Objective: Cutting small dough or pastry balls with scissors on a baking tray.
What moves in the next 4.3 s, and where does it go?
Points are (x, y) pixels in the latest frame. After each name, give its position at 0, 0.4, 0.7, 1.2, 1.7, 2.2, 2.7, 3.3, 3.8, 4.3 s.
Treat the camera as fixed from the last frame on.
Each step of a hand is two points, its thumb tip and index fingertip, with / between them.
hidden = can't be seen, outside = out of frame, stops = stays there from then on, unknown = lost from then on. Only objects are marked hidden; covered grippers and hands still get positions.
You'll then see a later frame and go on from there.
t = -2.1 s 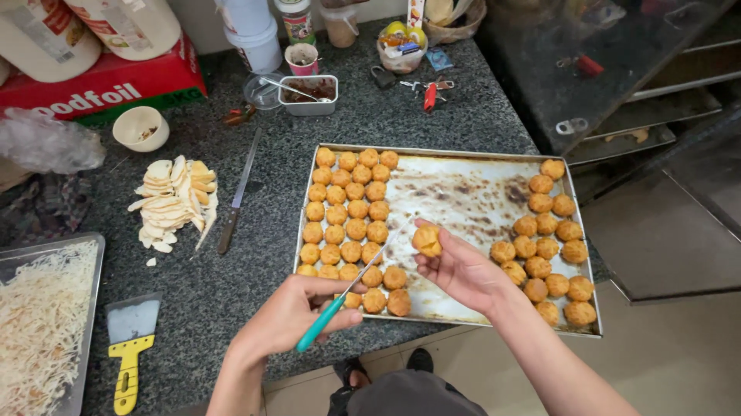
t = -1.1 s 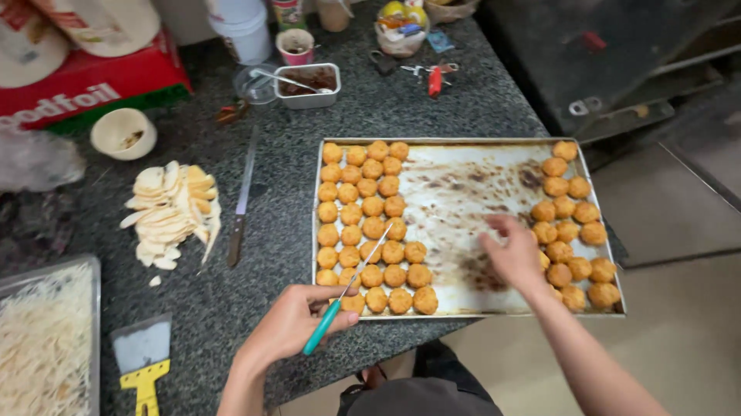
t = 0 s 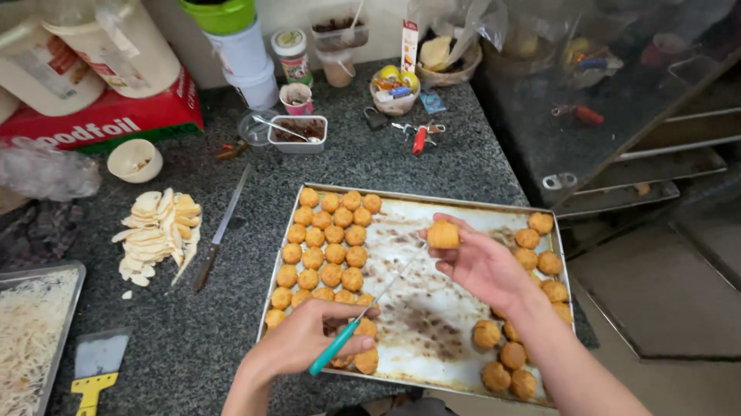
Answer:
teal-handled scissors: (359, 318) (351, 318) (336, 316) (322, 314) (318, 319) (303, 316) (289, 326) (316, 316) (338, 317) (342, 322)
golden pastry ball: (442, 236) (431, 243) (416, 249) (384, 258) (377, 264) (386, 259) (375, 278) (371, 286) stops
golden pastry ball: (486, 334) (486, 334) (486, 334) (486, 334) (486, 334) (486, 334) (486, 334) (486, 334) (478, 306) (426, 255)
left hand: (368, 345)/(373, 324) (358, 347)/(369, 321) (338, 345)/(346, 321) (320, 344)/(329, 312) (315, 349)/(326, 317) (314, 343)/(323, 319) (298, 353)/(300, 330) (323, 341)/(324, 319) (346, 342)/(351, 323) (343, 351)/(356, 331)
right hand: (462, 236)/(437, 214) (449, 239)/(420, 228) (433, 242)/(405, 231) (401, 252)/(382, 241) (395, 258)/(375, 246) (404, 253)/(384, 254) (376, 289)/(380, 268) (459, 311)/(464, 298) (474, 314)/(483, 294) (449, 255)/(425, 234)

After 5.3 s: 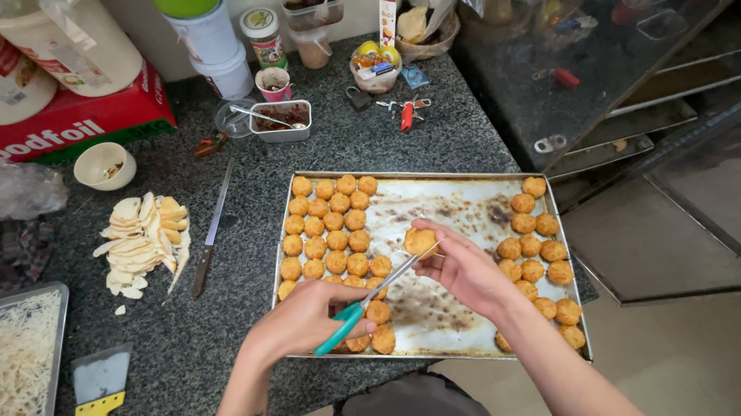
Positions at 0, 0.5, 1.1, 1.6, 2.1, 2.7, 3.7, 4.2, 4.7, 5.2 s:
teal-handled scissors: (365, 302) (361, 304) (336, 297) (305, 291) (310, 291) (327, 292) (351, 295) (355, 296) stops
golden pastry ball: (420, 242) (417, 243) (410, 240) (390, 232) (380, 240) stops
golden pastry ball: (508, 248) (508, 248) (508, 248) (508, 248) (508, 248) hidden (453, 210) (431, 219) (427, 227) (417, 236)
left hand: (368, 332)/(368, 304) (368, 335)/(368, 305) (350, 321)/(357, 298) (316, 313)/(320, 295) (321, 312)/(322, 294) (338, 316)/(336, 296) (365, 317)/(368, 299) (365, 321)/(372, 298) (362, 320)/(360, 291) (363, 321)/(366, 291)
right hand: (437, 235)/(414, 224) (436, 236)/(408, 228) (427, 234)/(405, 225) (388, 242)/(394, 220) (394, 247)/(392, 237) (475, 241)/(483, 227) (473, 214)/(447, 191) (449, 212)/(421, 198) (440, 222)/(416, 206) (431, 223)/(403, 217)

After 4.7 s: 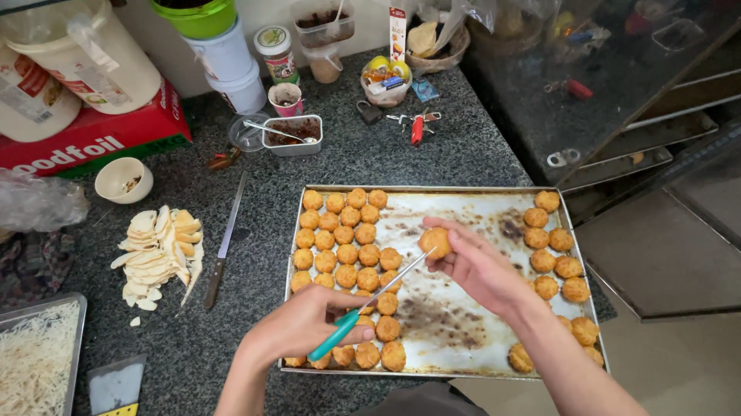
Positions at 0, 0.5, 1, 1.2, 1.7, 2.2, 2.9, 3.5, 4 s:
teal-handled scissors: (360, 310) (365, 308) (350, 309) (339, 307) (316, 294) (319, 283) (370, 293) (383, 303) (376, 301)
golden pastry ball: (435, 243) (425, 252) (423, 252) (419, 249) (395, 233) (384, 235) stops
golden pastry ball: (517, 283) (517, 283) (517, 283) (517, 283) (517, 283) (517, 283) (513, 259) (463, 227) (457, 229)
left hand: (369, 338)/(367, 307) (370, 339)/(374, 307) (364, 337)/(373, 314) (354, 332)/(360, 311) (329, 313)/(331, 295) (331, 303)/(334, 287) (386, 314)/(383, 297) (388, 334)/(398, 310) (384, 328)/(390, 307)
right hand: (448, 238)/(424, 221) (439, 239)/(411, 232) (433, 243)/(409, 232) (433, 241)/(407, 229) (394, 239)/(395, 222) (441, 242)/(438, 222) (507, 271)/(514, 244) (482, 224)/(450, 207) (476, 219)/(447, 206)

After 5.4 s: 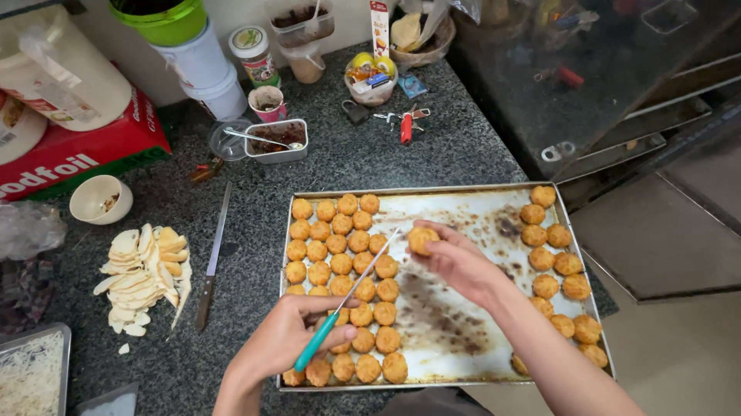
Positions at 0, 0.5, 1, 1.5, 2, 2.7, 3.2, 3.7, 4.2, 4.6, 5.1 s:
teal-handled scissors: (337, 312) (313, 307) (338, 305) (381, 300) (377, 308) (382, 318) (377, 316) stops
golden pastry ball: (423, 240) (379, 224) (388, 224) stops
golden pastry ball: (534, 236) (534, 236) (534, 236) (528, 232) (495, 209) (460, 231) (451, 232) (449, 235) (446, 235) (437, 246) (437, 251)
left hand: (353, 338)/(357, 313) (327, 326)/(329, 307) (351, 329)/(352, 307) (397, 322)/(389, 301) (394, 332)/(393, 308) (395, 353)/(400, 321) (390, 347)/(396, 318) (392, 350)/(392, 320) (386, 348)/(385, 318) stops
right hand: (427, 245)/(416, 224) (382, 238)/(381, 218) (468, 234)/(477, 216) (526, 239)/(539, 221) (514, 217)/(504, 194) (486, 213)/(444, 211) (470, 225)/(440, 212) (468, 227)/(438, 218) (466, 229)/(438, 217) (450, 241)/(424, 229) (452, 241)/(419, 239)

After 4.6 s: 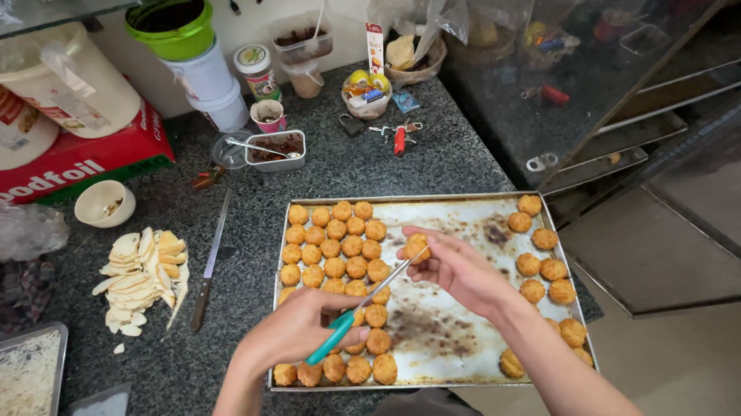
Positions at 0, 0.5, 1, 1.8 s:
teal-handled scissors: (354, 310) (354, 312) (344, 314) (336, 303)
golden pastry ball: (417, 247) (416, 251) (413, 251) (399, 244)
left hand: (362, 338)/(363, 309) (362, 343)/(362, 311) (359, 341)/(367, 314) (338, 332)/(336, 314)
right hand: (427, 240)/(404, 230) (428, 240)/(399, 239) (425, 242)/(402, 234) (409, 242)/(391, 237)

